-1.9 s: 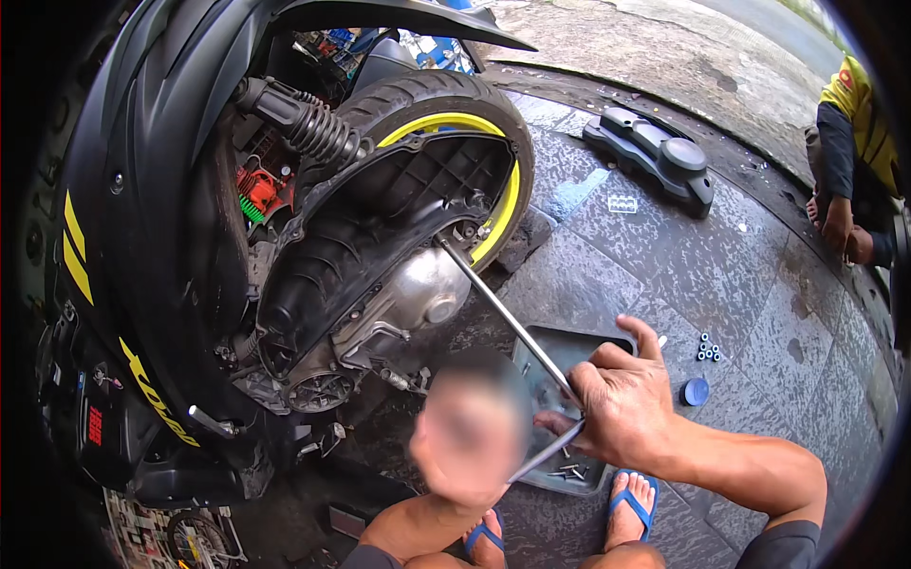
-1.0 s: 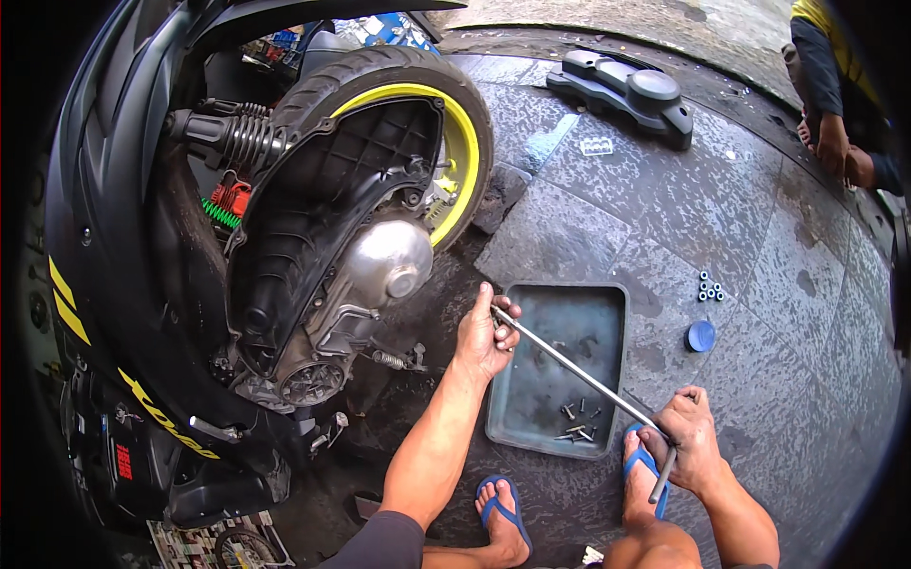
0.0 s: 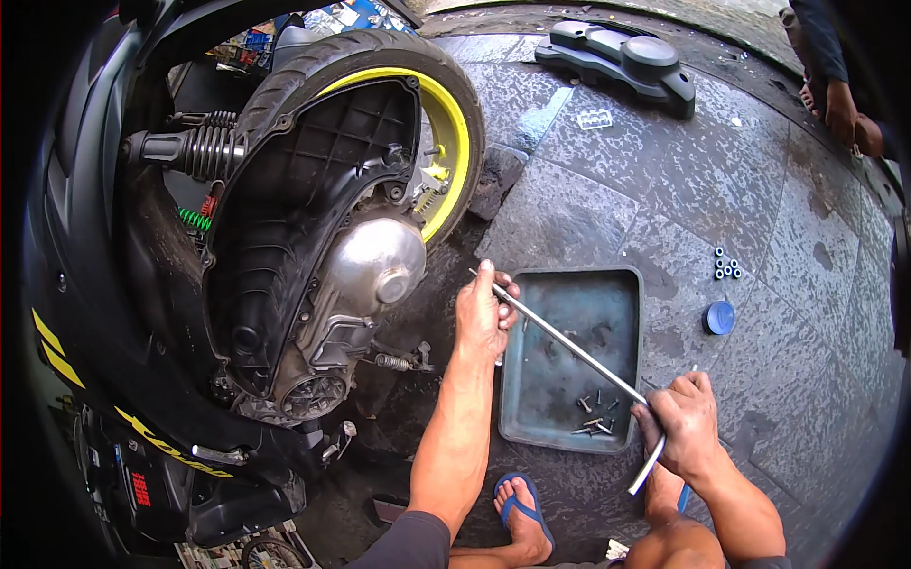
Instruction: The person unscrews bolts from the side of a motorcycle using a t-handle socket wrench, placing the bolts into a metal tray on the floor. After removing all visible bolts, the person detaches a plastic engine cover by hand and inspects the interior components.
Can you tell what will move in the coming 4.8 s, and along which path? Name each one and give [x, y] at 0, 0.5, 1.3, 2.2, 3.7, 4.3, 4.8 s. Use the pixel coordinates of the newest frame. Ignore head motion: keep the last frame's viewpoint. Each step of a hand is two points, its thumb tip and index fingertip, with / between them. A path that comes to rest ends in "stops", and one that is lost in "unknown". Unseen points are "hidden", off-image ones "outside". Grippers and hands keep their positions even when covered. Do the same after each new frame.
T-handle socket wrench: [584, 356] [553, 323] [530, 301] [514, 293] [512, 304] [591, 339] [604, 436]
left hand: [484, 261]/[504, 280] [440, 229]/[462, 223] [567, 313]/[587, 328] [530, 295]/[544, 304] [712, 224]/[684, 221] [489, 369]/[498, 363] [488, 362]/[515, 358]
right hand: [640, 408]/[654, 410] [593, 362]/[601, 365] [564, 409]/[560, 414] [590, 477]/[590, 471] [554, 318]/[548, 311] [636, 378]/[614, 358] [644, 479]/[630, 444]

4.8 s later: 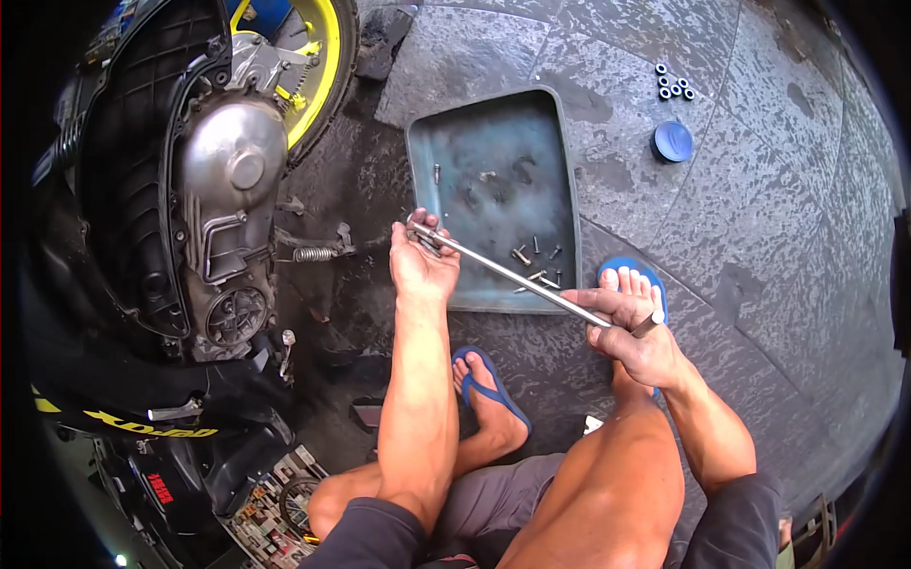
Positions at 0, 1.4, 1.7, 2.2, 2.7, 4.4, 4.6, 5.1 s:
T-handle socket wrench: [538, 290] [386, 233] [372, 221] [385, 210] [384, 191] [396, 190] [380, 199] [389, 192]
handful of metal bolts: [427, 243] [307, 196] hidden hidden hidden hidden hidden hidden
left hand: [396, 224]/[422, 213] [288, 176]/[295, 173] [385, 207]/[417, 226] [440, 216]/[466, 236] [442, 193]/[466, 212] [446, 203]/[469, 220] [451, 208]/[471, 226] [438, 205]/[460, 221]
right hand: [593, 345]/[570, 299] [433, 274]/[416, 235] [430, 227]/[410, 252] [467, 271]/[473, 289] [505, 299]/[468, 278] [506, 212]/[487, 264] [488, 252]/[465, 252] [481, 231]/[489, 247]

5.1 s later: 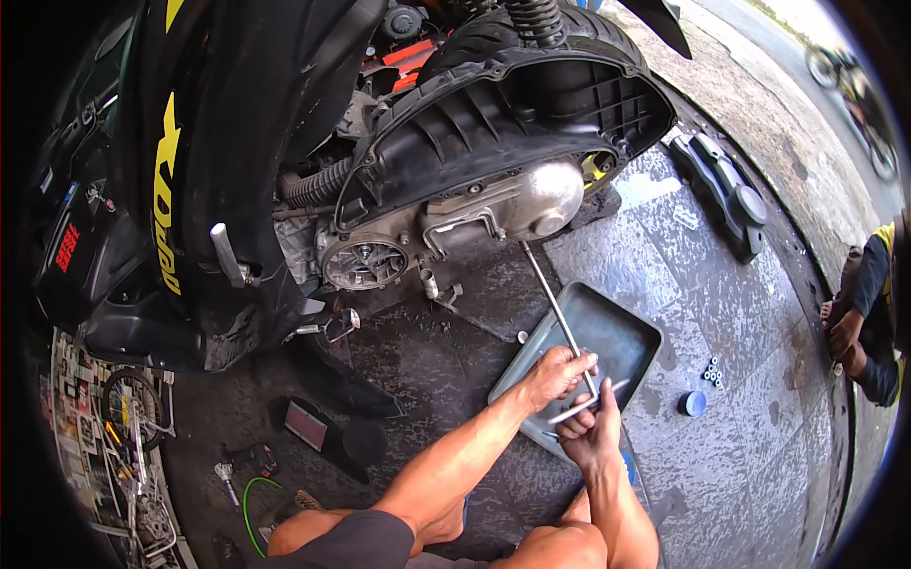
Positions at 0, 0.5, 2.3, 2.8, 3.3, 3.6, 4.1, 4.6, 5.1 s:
left hand: [592, 357]/[591, 374] [595, 354]/[593, 371] [591, 343]/[592, 362] [585, 344]/[584, 362] [585, 337]/[585, 356] [582, 337]/[581, 355] [574, 333]/[573, 352] [574, 324]/[572, 343] [573, 319]/[571, 337]
right hand: [597, 388]/[581, 399] [606, 391]/[588, 405] [606, 375]/[592, 396] [611, 374]/[589, 393] [614, 382]/[591, 402] [603, 381]/[589, 389] [601, 377]/[578, 400] [623, 375]/[589, 397] [620, 364]/[619, 359]

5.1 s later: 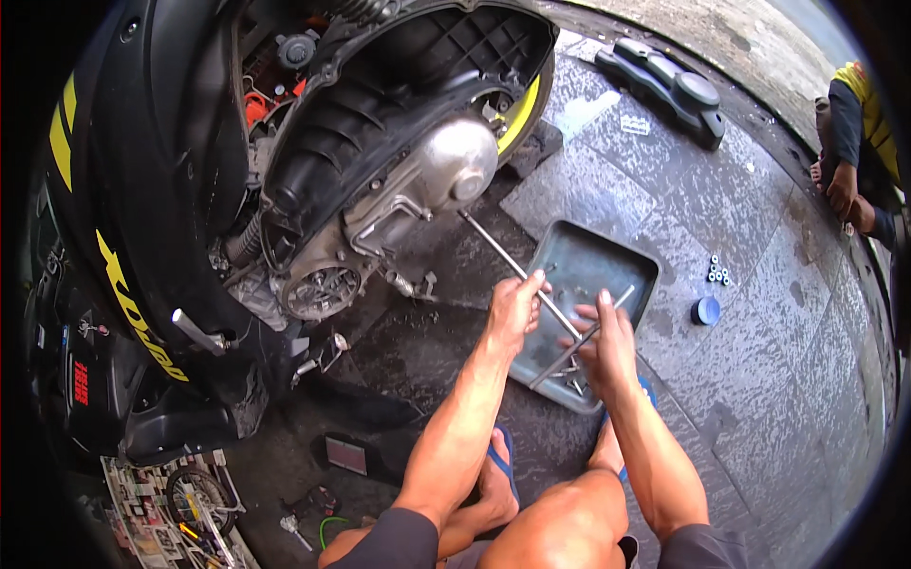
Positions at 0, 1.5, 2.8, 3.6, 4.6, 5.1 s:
T-handle socket wrench: [525, 277] [529, 291] [513, 345] [484, 327] [473, 324] [467, 326]
left hand: [544, 266]/[550, 286] [518, 277]/[532, 274] [438, 283]/[457, 283] [430, 280]/[465, 277] [521, 357]/[529, 375] [516, 365]/[523, 380]
right hand: [607, 297]/[607, 291] [564, 343]/[557, 334] [571, 399]/[567, 379] [516, 392]/[522, 366] [536, 382]/[519, 400] [531, 419]/[522, 391]

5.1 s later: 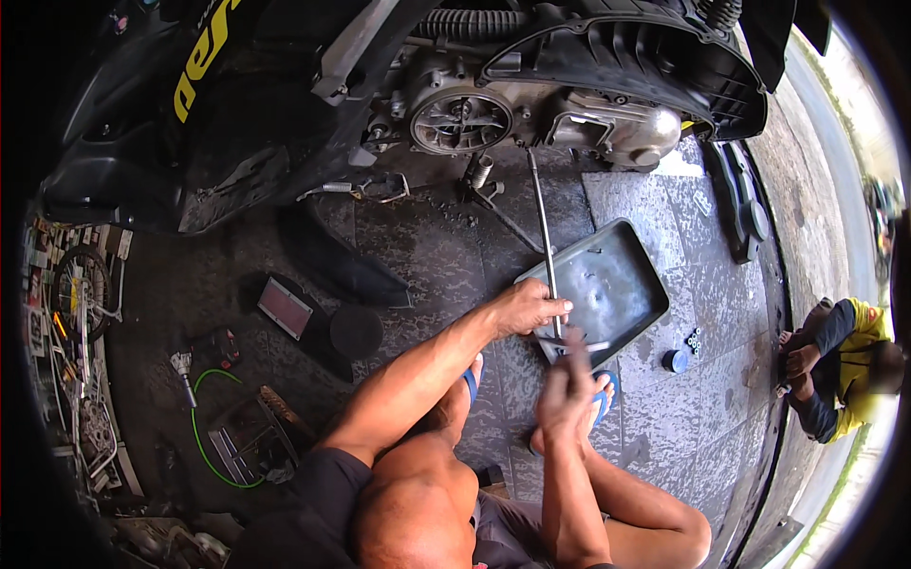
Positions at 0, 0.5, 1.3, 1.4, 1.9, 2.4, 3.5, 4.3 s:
left hand: [575, 310]/[568, 326] [580, 294]/[571, 311] [570, 282]/[564, 298] [578, 282]/[572, 301] [571, 294]/[561, 312] [565, 281]/[558, 301] [568, 263]/[560, 281] [522, 257]/[541, 283]
right hand: [551, 365]/[556, 336] [537, 370]/[540, 338] [574, 351]/[585, 325] [563, 341]/[561, 335] [525, 366]/[526, 338] [564, 354]/[572, 326] [577, 336]/[552, 345] [528, 338]/[572, 306]

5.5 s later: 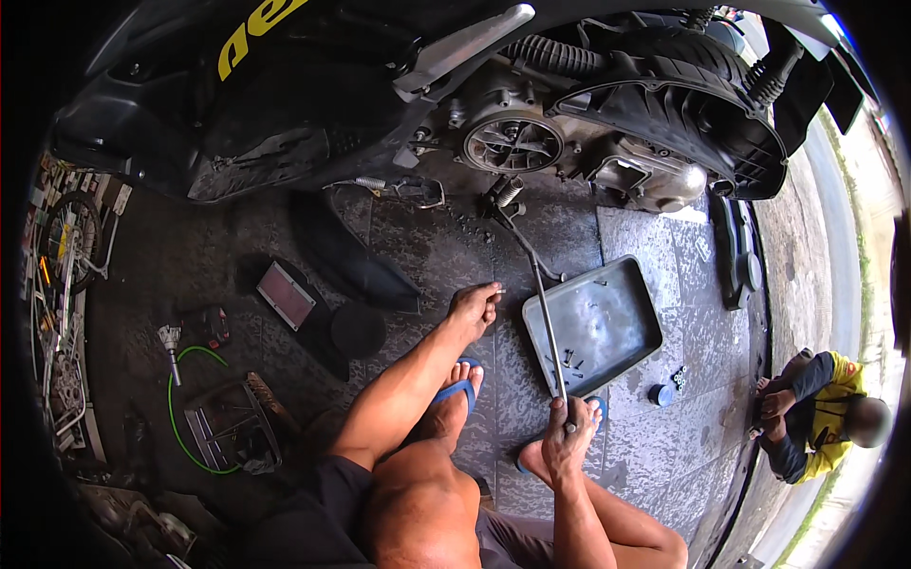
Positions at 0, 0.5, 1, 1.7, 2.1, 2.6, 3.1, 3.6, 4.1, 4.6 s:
T-handle socket wrench: [551, 341] [533, 338] [532, 307] [526, 291] [518, 282] [514, 281] [511, 273] [518, 274] [519, 274] [505, 271]
left hand: [496, 282]/[498, 287] [504, 238]/[511, 247] [507, 209]/[515, 220] [509, 187]/[520, 196] [515, 228]/[527, 250] [529, 319]/[520, 340] [528, 308]/[520, 324] [536, 321]/[525, 338] [538, 312]/[529, 329] [523, 303]/[514, 321]
right hand: [560, 400]/[561, 409] [551, 404]/[549, 416] [549, 379]/[549, 381] [536, 353]/[528, 359] [528, 340]/[512, 345] [517, 382]/[527, 361] [510, 380]/[535, 353] [522, 372]/[531, 350] [492, 386]/[495, 358] [529, 379]/[548, 347]

